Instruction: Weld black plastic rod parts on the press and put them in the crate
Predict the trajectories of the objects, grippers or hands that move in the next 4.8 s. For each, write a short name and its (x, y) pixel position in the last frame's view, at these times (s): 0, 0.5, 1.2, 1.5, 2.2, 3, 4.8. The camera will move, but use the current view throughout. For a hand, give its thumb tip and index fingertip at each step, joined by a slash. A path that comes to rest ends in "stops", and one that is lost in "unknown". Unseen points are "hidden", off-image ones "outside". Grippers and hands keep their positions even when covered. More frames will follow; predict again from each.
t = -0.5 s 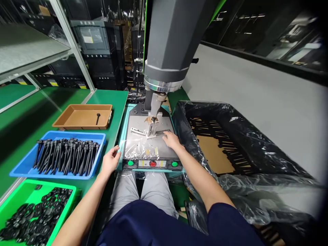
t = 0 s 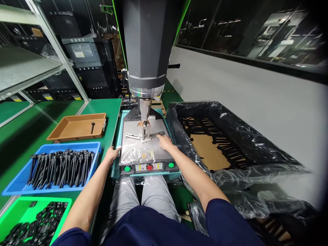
clear plastic film sheet: (139, 152) (136, 150) (114, 151) (118, 152) (136, 141) (136, 127) (138, 129)
left hand: (122, 147)/(117, 145) (115, 133)/(111, 128) (135, 122)/(137, 113) (131, 139)/(133, 131) (120, 127)/(116, 126) (122, 109)/(118, 112) (122, 112)/(119, 114)
right hand: (161, 141)/(156, 137) (165, 148)/(159, 145) (136, 130)/(138, 118) (138, 131)/(142, 129) (157, 123)/(156, 126) (151, 111)/(151, 115) (150, 114)/(151, 117)

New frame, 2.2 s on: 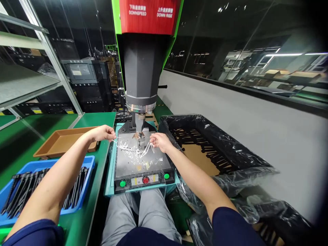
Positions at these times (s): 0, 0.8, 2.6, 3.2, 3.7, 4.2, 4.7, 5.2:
clear plastic film sheet: (134, 152) (132, 139) (134, 141) (139, 147) (141, 153) (144, 156) (143, 156) (137, 154)
left hand: (117, 139)/(114, 139) (118, 122)/(114, 125) (118, 125)/(115, 127) (143, 144)/(143, 135) (145, 143)/(145, 136) (145, 143)/(146, 134) (140, 151)/(142, 143) (136, 180)/(137, 176)
right hand: (151, 134)/(151, 137) (145, 124)/(146, 127) (144, 126)/(145, 129) (148, 125)/(148, 130) (157, 141)/(158, 145) (168, 162)/(167, 166) (164, 162)/(163, 166) (151, 134)/(151, 136)

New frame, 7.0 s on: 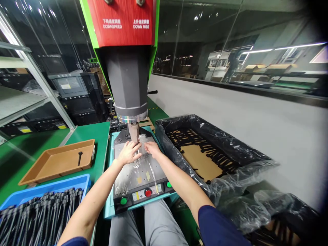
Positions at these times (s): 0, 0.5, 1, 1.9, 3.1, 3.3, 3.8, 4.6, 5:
left hand: (142, 154)/(143, 144) (142, 156)/(143, 144) (141, 157)/(143, 145) (137, 160)/(141, 148) (113, 193)/(114, 192) (121, 214)/(120, 221) (124, 201)/(125, 209) (126, 202)/(126, 209) (114, 201)/(120, 203)
right hand: (143, 142)/(145, 145) (143, 145)/(146, 148) (140, 144)/(136, 139) (140, 146)/(139, 140) (173, 184)/(174, 179) (171, 189)/(172, 189) (168, 184)/(170, 191) (168, 184)/(171, 191) (162, 179)/(163, 180)

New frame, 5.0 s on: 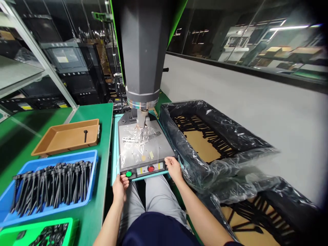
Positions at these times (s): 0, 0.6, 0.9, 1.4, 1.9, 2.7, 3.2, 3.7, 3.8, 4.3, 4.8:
clear plastic film sheet: (139, 147) (137, 149) (138, 151) (144, 169) (153, 165) (155, 153) (144, 160) (146, 165) (147, 164) (149, 158) (147, 159)
left hand: (120, 174)/(125, 175) (118, 171)/(117, 175) (119, 177)/(118, 181) (138, 205)/(135, 209) (132, 174)/(131, 175) (126, 138)/(124, 140) (118, 166)/(114, 169) (117, 180)/(117, 182) (117, 176)/(117, 177) (129, 171)/(130, 157) (127, 173)/(129, 157)
right hand: (165, 158)/(166, 159) (155, 155)/(157, 158) (157, 155)/(159, 156) (160, 158)/(160, 157) (178, 158)/(178, 158) (184, 145)/(183, 145) (169, 142)/(172, 140) (168, 141)/(165, 141) (166, 141)/(164, 141) (169, 140)/(168, 140) unknown

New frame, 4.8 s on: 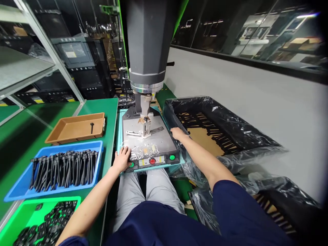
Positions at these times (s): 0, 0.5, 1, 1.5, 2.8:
black plastic rod with round head: (146, 124) (146, 124) (146, 124) (145, 123) (136, 150)
clear plastic film sheet: (149, 150) (138, 153) (138, 148) stops
left hand: (130, 163)/(132, 149) (127, 166)/(127, 152) (93, 174)/(92, 169) (101, 184)/(101, 175) (135, 159)/(135, 164)

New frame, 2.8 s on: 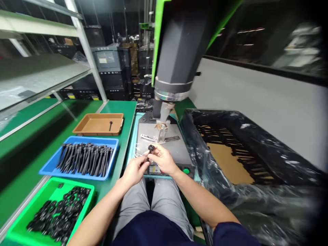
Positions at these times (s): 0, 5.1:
black plastic rod with round head: (151, 154) (107, 128)
left hand: (149, 163)/(148, 167) (106, 125)/(103, 125)

